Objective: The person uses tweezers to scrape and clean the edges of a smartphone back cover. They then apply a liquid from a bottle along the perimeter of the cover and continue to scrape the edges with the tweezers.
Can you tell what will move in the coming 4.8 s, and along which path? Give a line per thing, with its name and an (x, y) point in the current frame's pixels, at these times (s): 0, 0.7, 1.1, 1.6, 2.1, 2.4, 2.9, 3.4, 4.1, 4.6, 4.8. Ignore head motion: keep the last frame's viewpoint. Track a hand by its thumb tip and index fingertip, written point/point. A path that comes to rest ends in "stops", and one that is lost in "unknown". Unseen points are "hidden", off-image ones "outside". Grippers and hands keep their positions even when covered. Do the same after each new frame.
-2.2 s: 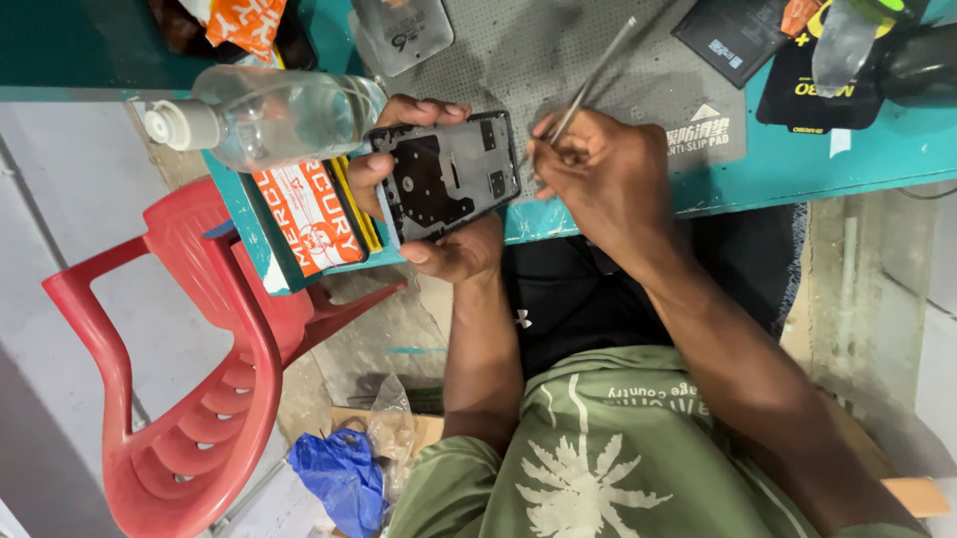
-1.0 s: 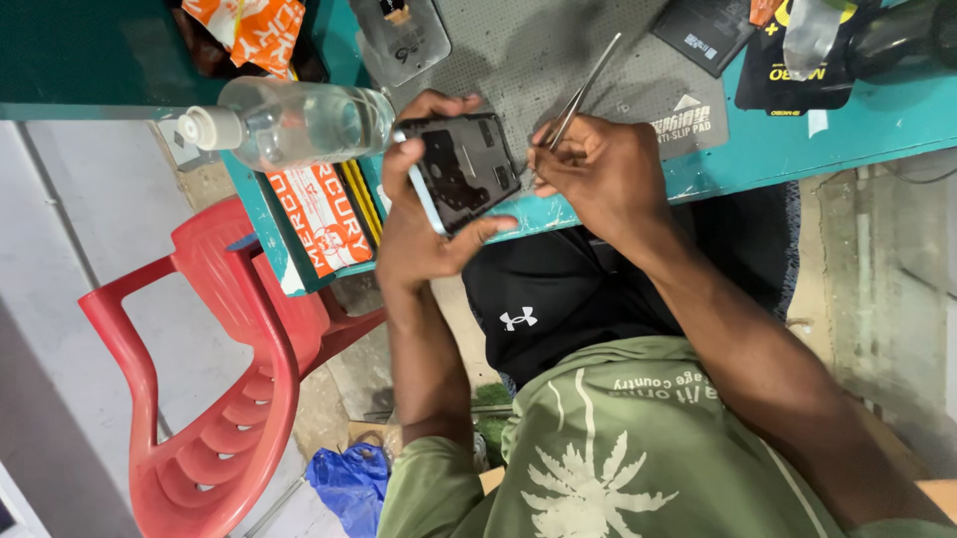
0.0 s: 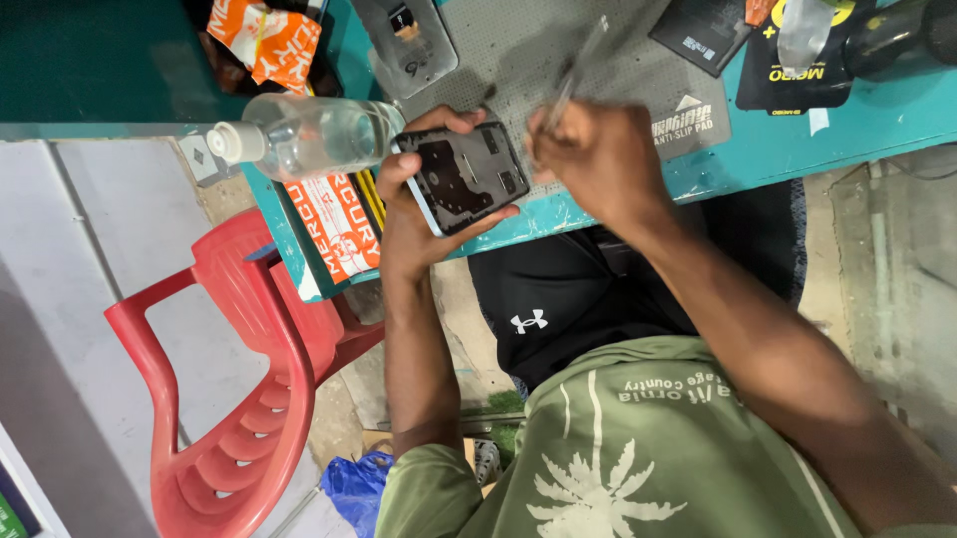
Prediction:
smartphone back cover frame: (464, 176) (465, 179) (465, 179) (463, 172) (462, 173) (462, 175) (461, 176) (465, 212) (449, 207) (364, 325) (354, 358)
metal tweezers: (570, 84) (565, 60) (572, 79) (543, 44) (556, 47) (585, 100) (597, 108) (584, 104) (589, 71) (482, 111) (482, 111)
left hand: (521, 215)/(419, 152) (520, 214)/(423, 154) (521, 214)/(423, 155) (521, 211)/(420, 151) (520, 209)/(418, 154) (521, 208)/(420, 157) (520, 209)/(421, 162) (446, 268)/(460, 180) (454, 248)/(445, 174) (428, 375)/(332, 291) (420, 409)/(325, 323)
right hand: (537, 140)/(534, 130) (529, 118)/(526, 110) (534, 136)/(529, 126) (519, 105)/(519, 97) (524, 106)/(521, 96) (545, 159)/(542, 151) (552, 158)/(551, 144) (539, 168)/(560, 133) (546, 155)/(571, 101) (788, 213)/(888, 208) (886, 156)/outside

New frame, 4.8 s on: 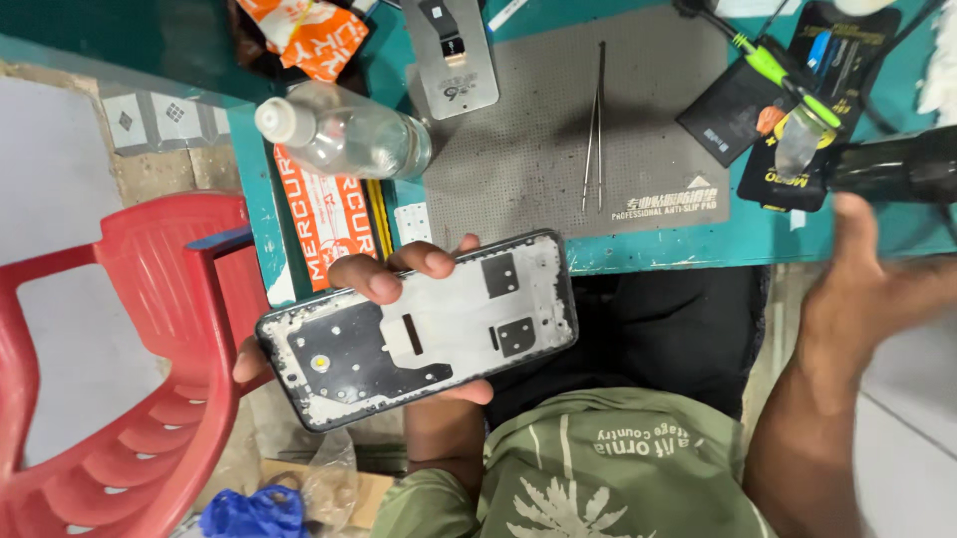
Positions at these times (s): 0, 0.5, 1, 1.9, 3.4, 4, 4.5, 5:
smartphone back cover frame: (419, 329) (428, 349) (410, 391) (419, 397) (409, 402) (401, 391) (388, 383) (376, 386)
dark Mechanic glue cleaner bottle: (900, 169) (875, 151) (837, 134) (880, 136) (863, 166) (843, 215) (837, 223) (825, 244)
left hand: (486, 387)/(389, 289) (481, 413)/(403, 296) (485, 454)/(413, 333) (245, 444)/(420, 353) (245, 455)/(410, 352) (226, 452)/(393, 349) (211, 445)/(373, 351) (210, 468)/(375, 350)
right hand: (840, 210)/(928, 207) (795, 165)/(950, 121) (771, 189)/(723, 202) (728, 210)/(704, 234) (720, 231)/(671, 262) (698, 264)/(656, 309) (705, 265)/(662, 323) (686, 291)/(652, 339)

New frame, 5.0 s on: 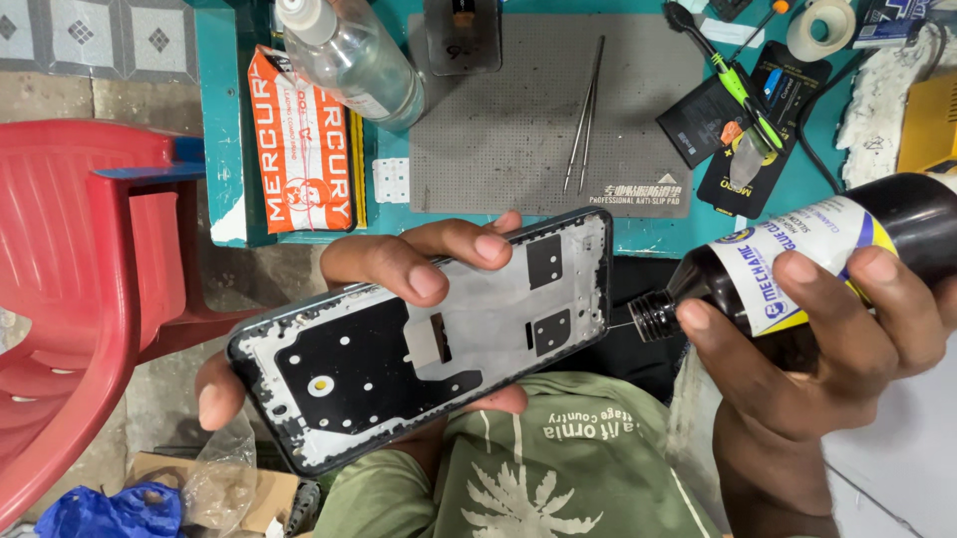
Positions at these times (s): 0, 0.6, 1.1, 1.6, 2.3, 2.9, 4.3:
smartphone back cover frame: (425, 339) (429, 375) (449, 403) (462, 398) (451, 382) (431, 338) (506, 156)
dark Mechanic glue cleaner bottle: (808, 257) (809, 274) (813, 278) (814, 281) (795, 277) (810, 210) (828, 117)
left hand: (206, 417)/(433, 300) (228, 456)/(431, 350) (540, 450)/(441, 408) (553, 440)/(440, 441) (524, 445)/(434, 396) (531, 385)/(435, 307) (548, 206)/(473, 124)
right hand: (686, 293)/(665, 327) (709, 323)/(682, 333) (716, 328)/(693, 335) (733, 353)/(693, 339) (719, 359)/(683, 341) (741, 214)/(873, 190) (645, 177)/(662, 172)

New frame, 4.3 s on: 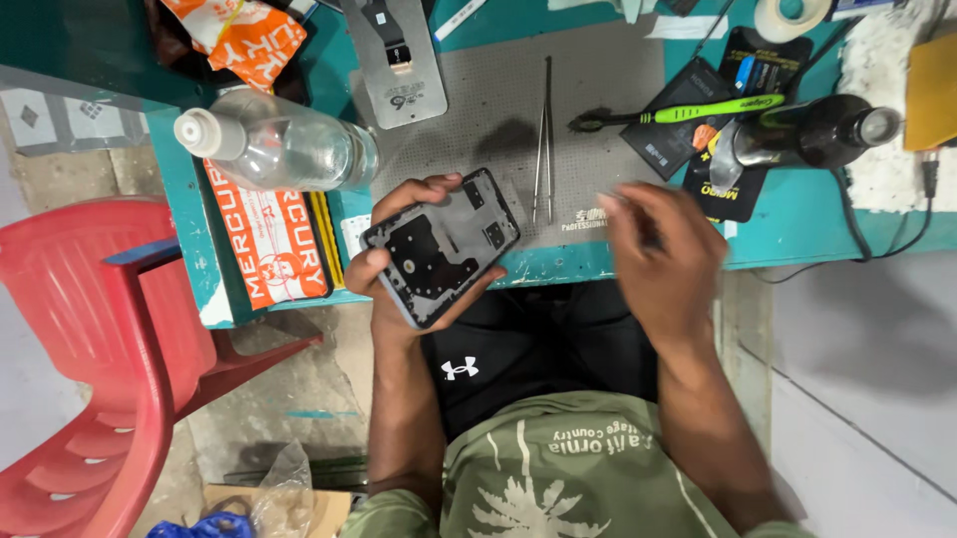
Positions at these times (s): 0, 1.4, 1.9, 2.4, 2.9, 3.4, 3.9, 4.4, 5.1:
smartphone back cover frame: (441, 248) (489, 222) stops
metal tweezers: (544, 142) (594, 185) (585, 195) (584, 196) (580, 200) (581, 202) (580, 205) (584, 210) (586, 233)
left hand: (506, 271)/(385, 249) (526, 269)/(475, 200) (531, 267)/(492, 194) (531, 266)/(490, 195) (530, 266)/(489, 196) stops
right hand: (618, 207)/(635, 199) (544, 191)/(550, 160) (541, 190)/(538, 171) (541, 188)/(540, 171) (538, 192)/(538, 175) (539, 193)/(538, 173) (537, 193)/(538, 177) (540, 203)/(542, 192) (545, 234)/(544, 217)

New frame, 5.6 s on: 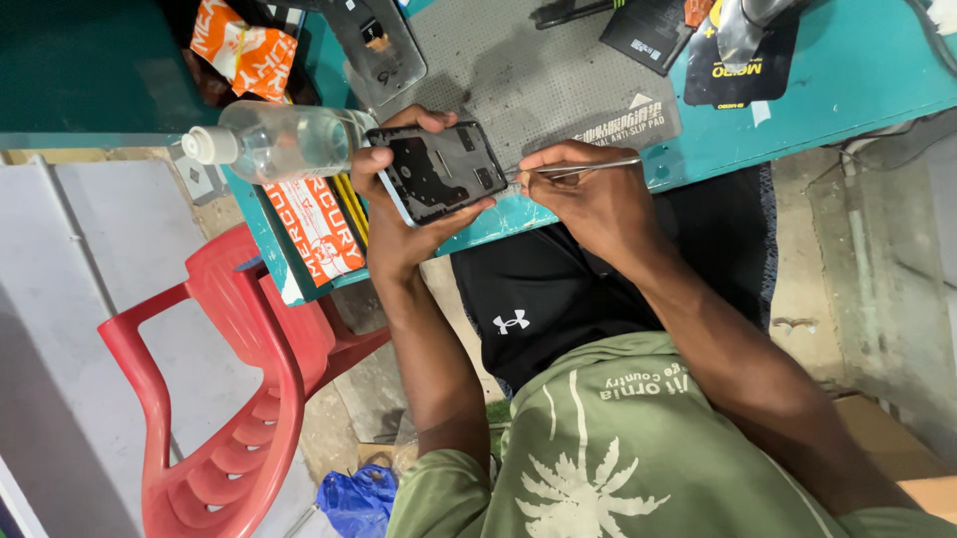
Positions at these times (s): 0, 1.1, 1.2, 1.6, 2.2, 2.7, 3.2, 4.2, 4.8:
smartphone back cover frame: (438, 173) (429, 171) (426, 167) (426, 169) (418, 161) stops
metal tweezers: (574, 167) (594, 159) (591, 163) (594, 148) (594, 145) (551, 80) (592, 79) (584, 120) (592, 110)
left hand: (500, 202)/(393, 146) (494, 203)/(382, 148) (488, 204)/(380, 143) (487, 209)/(383, 144) (481, 202)/(370, 140) stops
right hand: (528, 178)/(525, 166) (546, 173)/(544, 131) (541, 178)/(541, 135) (529, 159)/(538, 137) (519, 156)/(524, 141) (489, 86)/(486, 66) (521, 86)/(528, 61) (516, 145)/(524, 130) (519, 123)/(531, 110)

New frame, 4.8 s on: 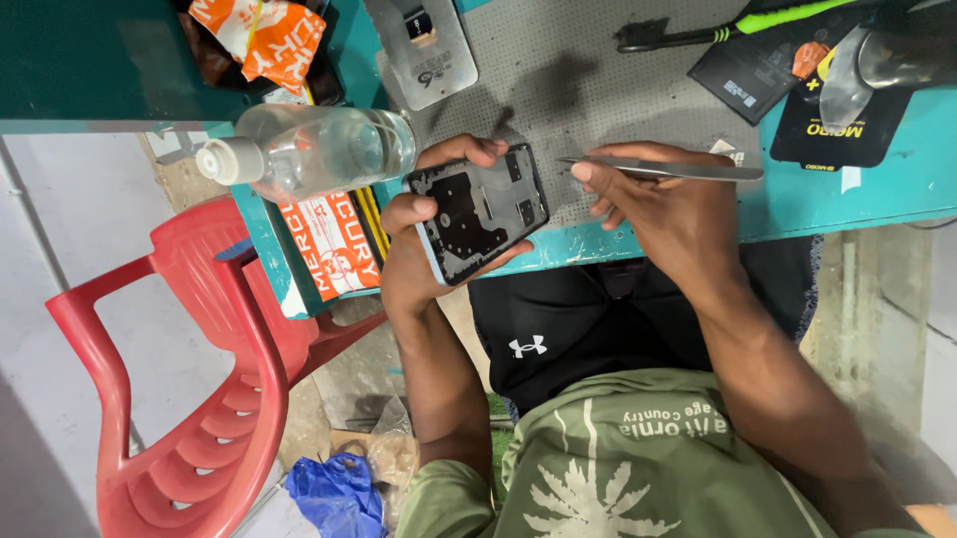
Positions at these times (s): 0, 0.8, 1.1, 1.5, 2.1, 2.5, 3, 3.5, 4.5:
metal tweezers: (661, 167) (624, 139) (631, 139) (611, 157) (605, 162) (606, 158) (627, 141) (605, 95) (605, 99)
left hand: (534, 250)/(441, 200) (534, 247)/(444, 200) (535, 247)/(444, 203) (540, 244)/(451, 198) (541, 247)/(459, 192) stops
right hand: (582, 172)/(590, 154) (557, 149)/(552, 141) (562, 140)/(558, 135) (551, 154)/(551, 142) (551, 158)/(552, 143) (548, 150)/(548, 136) (559, 148)/(563, 131) (542, 135)/(551, 120) (540, 135)/(550, 122)

